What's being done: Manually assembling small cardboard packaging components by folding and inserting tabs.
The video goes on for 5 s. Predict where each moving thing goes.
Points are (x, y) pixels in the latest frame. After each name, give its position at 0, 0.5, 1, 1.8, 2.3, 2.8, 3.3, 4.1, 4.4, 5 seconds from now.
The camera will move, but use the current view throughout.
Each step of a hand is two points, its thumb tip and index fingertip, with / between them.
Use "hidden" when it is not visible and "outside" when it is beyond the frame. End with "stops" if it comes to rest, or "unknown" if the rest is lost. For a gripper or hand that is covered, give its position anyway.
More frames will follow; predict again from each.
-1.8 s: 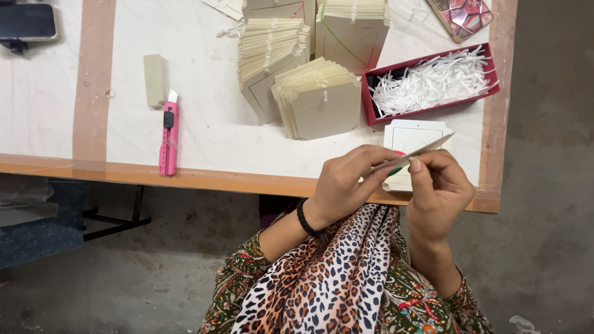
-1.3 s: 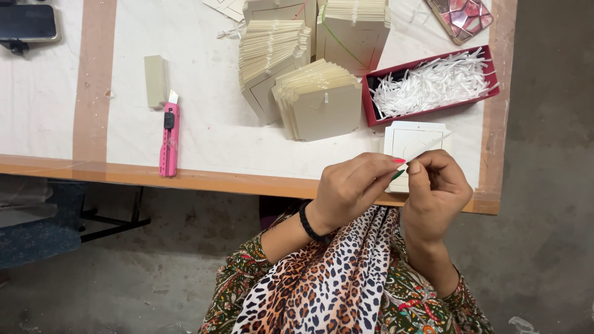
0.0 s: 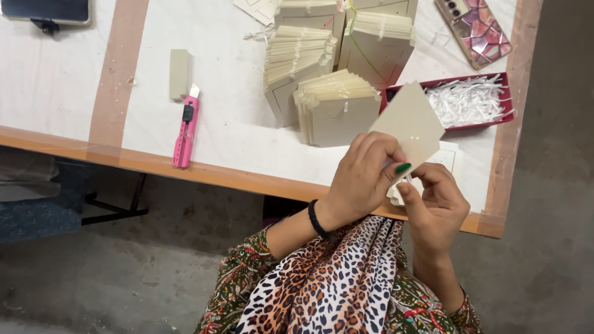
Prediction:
cream notched card: (406, 130) (404, 160) (411, 168) (394, 149) (369, 144) (327, 116) (343, 116) stops
short white ribbon: (407, 178) (403, 170) (403, 176) (392, 181) (369, 174) (355, 138) (341, 102) stops
short white ribbon: hidden hidden hidden hidden hidden hidden (425, 86) (408, 167) (407, 166) (413, 174)
left hand: (401, 166)/(396, 156) (392, 166)/(394, 165) (389, 167)/(408, 166) (392, 179)/(392, 172) (373, 174)/(372, 168) (356, 153)/(353, 137) (356, 146)/(357, 134) (395, 178)/(406, 175) (389, 182)/(401, 180) (399, 183)/(405, 171)
right hand: (402, 184)/(411, 171) (415, 172)/(412, 166) (419, 174)/(419, 170) (400, 187)/(408, 179) (385, 178)/(388, 170) (339, 98)/(340, 91) (428, 84)/(435, 83) (411, 164)/(408, 156) (414, 166)/(417, 152) (409, 179)/(427, 170)

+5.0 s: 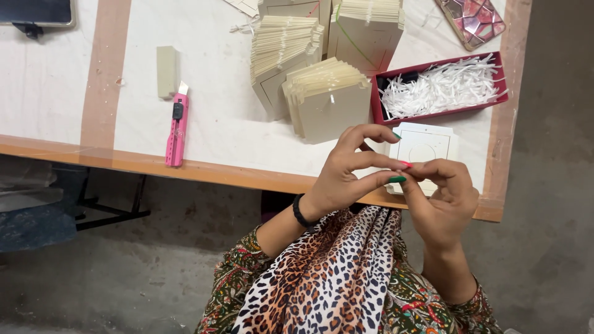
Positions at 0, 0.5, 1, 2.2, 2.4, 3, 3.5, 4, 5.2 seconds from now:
cream notched card: (424, 152) (424, 152) (424, 152) (429, 157) (428, 161) (431, 157) (417, 114) (413, 127) (385, 135)
short white ribbon: (408, 169) (396, 173) (399, 175) (428, 165) (430, 164) (430, 175) (423, 166) (411, 177) (395, 178)
left hand: (394, 178)/(400, 166) (389, 175)/(393, 170) (395, 175)/(394, 170) (405, 167)/(410, 151) (405, 173)/(410, 159) (403, 185)/(416, 174) (409, 185)/(412, 163) (404, 169)/(397, 162) (395, 172)/(386, 166)
right hand: (405, 174)/(423, 165) (395, 181)/(395, 170) (397, 182)/(396, 174) (436, 171)/(433, 171) (438, 169)/(433, 170) (439, 173)/(434, 181) (433, 172)/(431, 174) (413, 181)/(416, 175) (403, 180)/(413, 174)

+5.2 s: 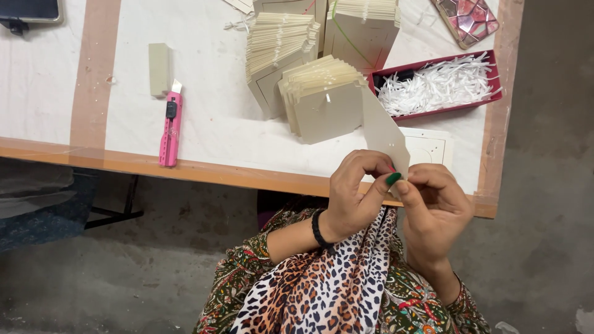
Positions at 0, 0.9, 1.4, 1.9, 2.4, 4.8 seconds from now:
cream notched card: (384, 137) (329, 119) stops
short white ribbon: (394, 181) (328, 106) stops
short white ribbon: hidden (400, 86) (408, 85) (408, 148) (400, 167) hidden
left hand: (394, 175)/(385, 168) (339, 150)/(336, 146) (342, 151)/(341, 145) (394, 163)/(412, 165) (383, 180)/(399, 176) (446, 145)/(458, 116)
right hand: (401, 183)/(411, 177) (400, 88)/(406, 86) (411, 84)/(412, 85) (418, 143)/(405, 144) (410, 157)/(403, 158) unknown

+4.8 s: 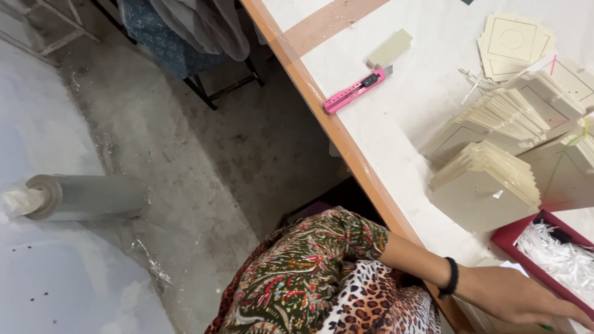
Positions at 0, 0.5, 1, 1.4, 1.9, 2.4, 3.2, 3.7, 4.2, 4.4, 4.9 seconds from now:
cream notched card: hidden (558, 300) (560, 299) (545, 289) (535, 298) (531, 297) (538, 313) (534, 288) (565, 270) (559, 269) (551, 292)
short white ribbon: hidden hidden hidden hidden (493, 300) (490, 302) (510, 309) (508, 311) hidden hidden hidden
left hand: (547, 331)/(588, 324) (529, 304)/(551, 300) (529, 299)/(528, 292) (527, 293)/(531, 285) (526, 299)/(539, 292) (515, 293)/(520, 285) (517, 297)/(548, 298) (515, 307)/(554, 319) (528, 309)/(554, 302) (534, 307)/(553, 293) (530, 299)/(525, 285)

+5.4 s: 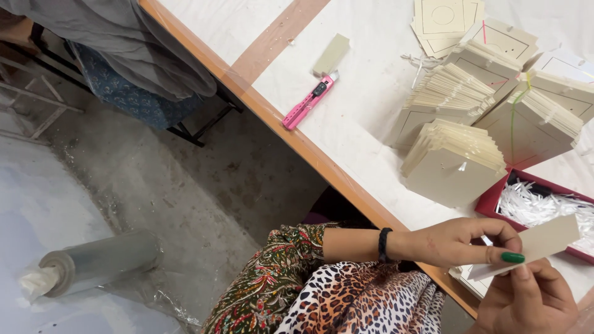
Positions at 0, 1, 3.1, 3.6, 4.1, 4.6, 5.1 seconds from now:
cream notched card: (527, 246) (504, 214) (424, 166) stops
short white ribbon: (486, 240) (479, 242) (431, 152) stops
left hand: (506, 258)/(507, 260) (487, 250)/(487, 237) unknown
right hand: (521, 270)/(517, 274) (492, 260)/(498, 260) (523, 247)/(536, 248) (525, 222)/(531, 223) (514, 186)/(519, 185) (522, 188)/(523, 185) (534, 190)/(532, 187)

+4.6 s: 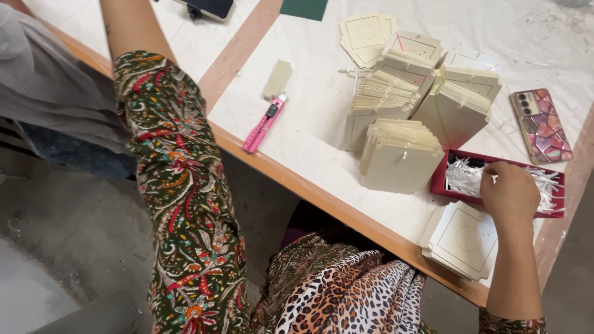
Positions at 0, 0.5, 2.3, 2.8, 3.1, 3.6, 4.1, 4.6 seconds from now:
short white ribbon: hidden (489, 172) (492, 262) (488, 263) (492, 262) (490, 262) (464, 246) (456, 237)
left hand: (191, 32)/(186, 39) (200, 30)/(196, 37) (233, 22)/(231, 17) (284, 54)/(275, 12) unknown
right hand: (487, 176)/(488, 174) (497, 176)/(495, 173) (503, 258)/(508, 255) (502, 257)/(504, 254) (503, 256)/(508, 256) (503, 256)/(506, 253) (489, 242)/(482, 232) (461, 242)/(462, 230)

